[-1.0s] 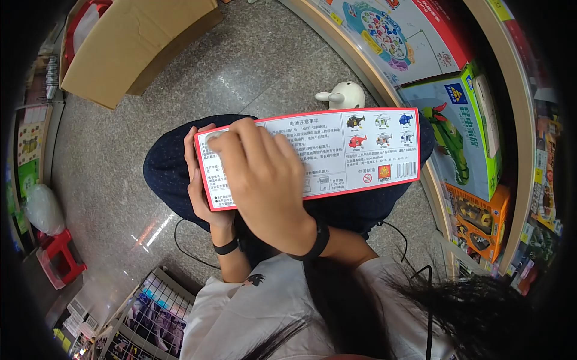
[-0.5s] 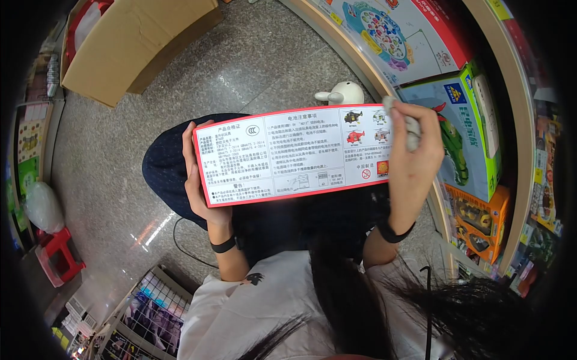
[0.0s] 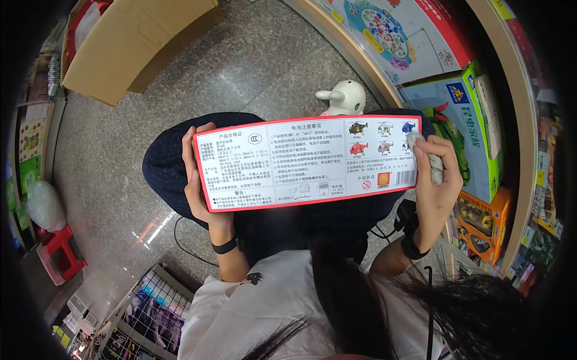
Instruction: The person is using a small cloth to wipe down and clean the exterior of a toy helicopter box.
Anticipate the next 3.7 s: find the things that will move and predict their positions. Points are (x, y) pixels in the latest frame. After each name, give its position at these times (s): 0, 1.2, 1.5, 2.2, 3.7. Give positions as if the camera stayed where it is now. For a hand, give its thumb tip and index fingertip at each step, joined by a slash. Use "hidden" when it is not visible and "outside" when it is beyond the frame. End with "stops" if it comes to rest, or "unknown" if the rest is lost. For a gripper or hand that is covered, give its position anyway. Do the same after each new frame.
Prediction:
red and white toy helicopter box: (308, 162) (307, 162) (304, 164) (307, 163) (319, 152)
small grey-white cloth: (433, 164) (237, 190) (359, 154) (396, 164) (408, 135)
left hand: (192, 170)/(192, 124) (188, 173)/(190, 128) (193, 174)/(191, 128) (193, 176)/(191, 129) (185, 175)/(177, 130)
right hand: (420, 148)/(425, 144) (231, 219)/(222, 210) (339, 137)/(342, 123) (379, 150)/(381, 137) (401, 124)/(397, 120)

